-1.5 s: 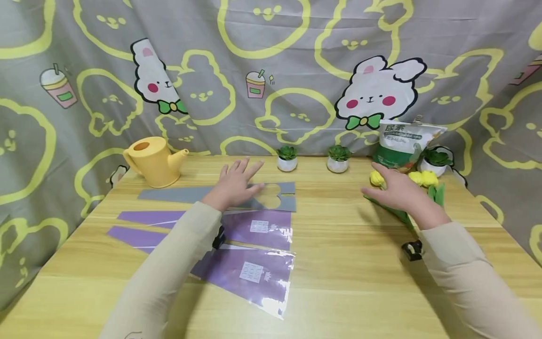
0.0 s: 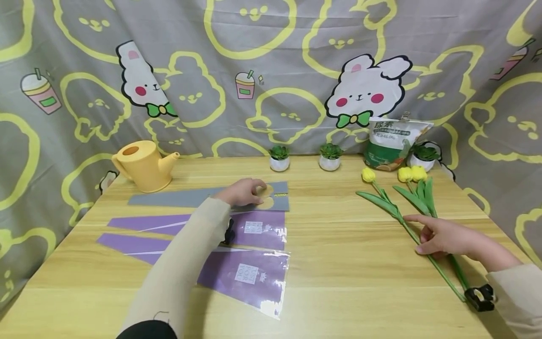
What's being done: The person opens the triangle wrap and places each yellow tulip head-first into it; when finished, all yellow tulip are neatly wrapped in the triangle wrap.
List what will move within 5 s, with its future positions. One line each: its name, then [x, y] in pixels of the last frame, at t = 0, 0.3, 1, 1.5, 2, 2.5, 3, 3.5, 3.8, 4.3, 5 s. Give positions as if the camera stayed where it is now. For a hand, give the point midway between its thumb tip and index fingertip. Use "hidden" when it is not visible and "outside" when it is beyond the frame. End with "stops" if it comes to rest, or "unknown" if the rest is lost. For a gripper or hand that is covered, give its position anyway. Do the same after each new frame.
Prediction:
yellow tulip with green leaves: [400, 218] [400, 218] [404, 199] [409, 169] [406, 151] [376, 156] [362, 161] [339, 167] [326, 172] [313, 180] [305, 182]
right hand: [411, 234] [413, 235] [420, 225] [412, 192] [393, 173] [361, 171] [339, 170] [318, 175] [307, 179] [292, 185] [288, 188]

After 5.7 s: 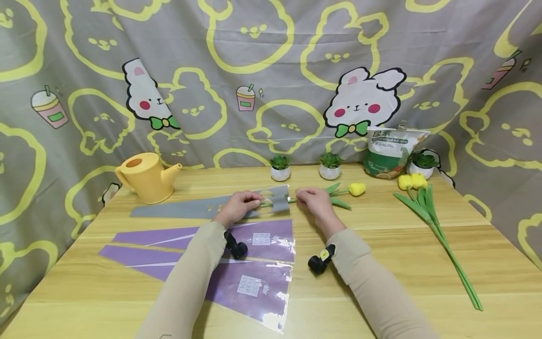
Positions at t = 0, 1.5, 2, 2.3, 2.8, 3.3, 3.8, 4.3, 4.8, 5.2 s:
yellow tulip with green leaves: [303, 198] [306, 198] [309, 199] [308, 199] [300, 200] [288, 200] stops
right hand: [298, 193] [320, 196] [321, 197] [321, 194] [311, 192] [300, 195] [294, 196] [310, 188] [311, 198] [310, 204]

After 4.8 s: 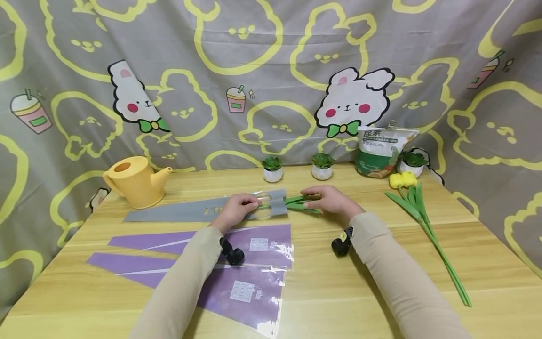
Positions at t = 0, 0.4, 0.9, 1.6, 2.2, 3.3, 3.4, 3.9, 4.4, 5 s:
yellow tulip with green leaves: [277, 204] [278, 204] [276, 205] [264, 205] [261, 206] [260, 206] [260, 206] [256, 207] [249, 206] [242, 208]
right hand: [303, 199] [302, 205] [304, 204] [290, 203] [290, 198] [310, 199] [310, 198] [305, 197] [298, 199] [290, 201]

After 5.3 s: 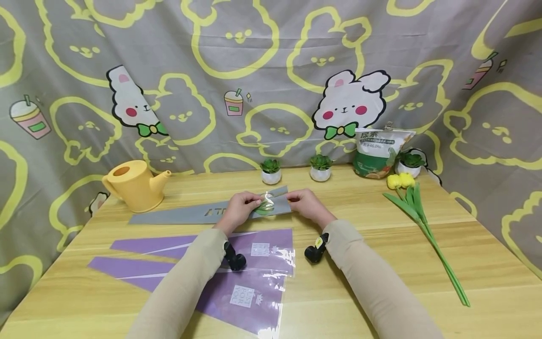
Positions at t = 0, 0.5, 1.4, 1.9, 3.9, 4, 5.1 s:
yellow tulip with green leaves: [419, 223] [419, 223] [419, 223] [419, 223] [409, 199] [406, 198] [370, 192]
left hand: [262, 201] [262, 201] [258, 191] [262, 228] [257, 244] [257, 243] [259, 238]
right hand: [286, 203] [285, 206] [357, 197] [416, 217] [416, 215] unknown

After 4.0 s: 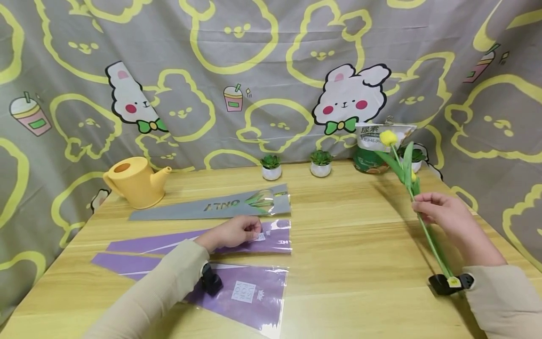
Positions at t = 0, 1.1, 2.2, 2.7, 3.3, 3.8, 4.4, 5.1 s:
yellow tulip with green leaves: [406, 193] [370, 187] [314, 217] [314, 220] [313, 225] [314, 224] [315, 227] [304, 225]
purple triangular flower wrap: [212, 241] [213, 239] [218, 236] [218, 235] stops
left hand: [257, 238] [259, 234] [266, 232] [267, 234] [266, 234] [267, 233] stops

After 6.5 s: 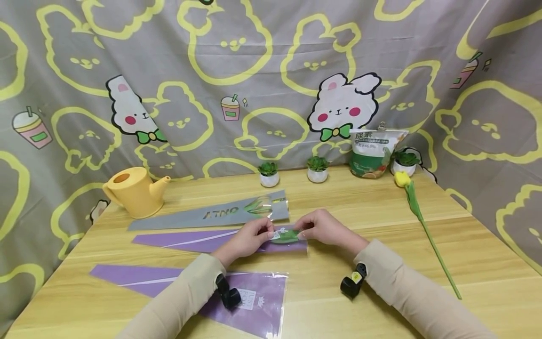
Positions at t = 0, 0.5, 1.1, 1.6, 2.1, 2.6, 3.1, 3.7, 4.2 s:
yellow tulip with green leaves: [273, 236] [270, 240] [270, 241] [270, 239] [257, 240] [244, 241] [238, 241] [231, 242] [225, 242]
right hand: [297, 235] [321, 218] [324, 235] [324, 231] [312, 232] [298, 235] [292, 234] [287, 235] [322, 219]

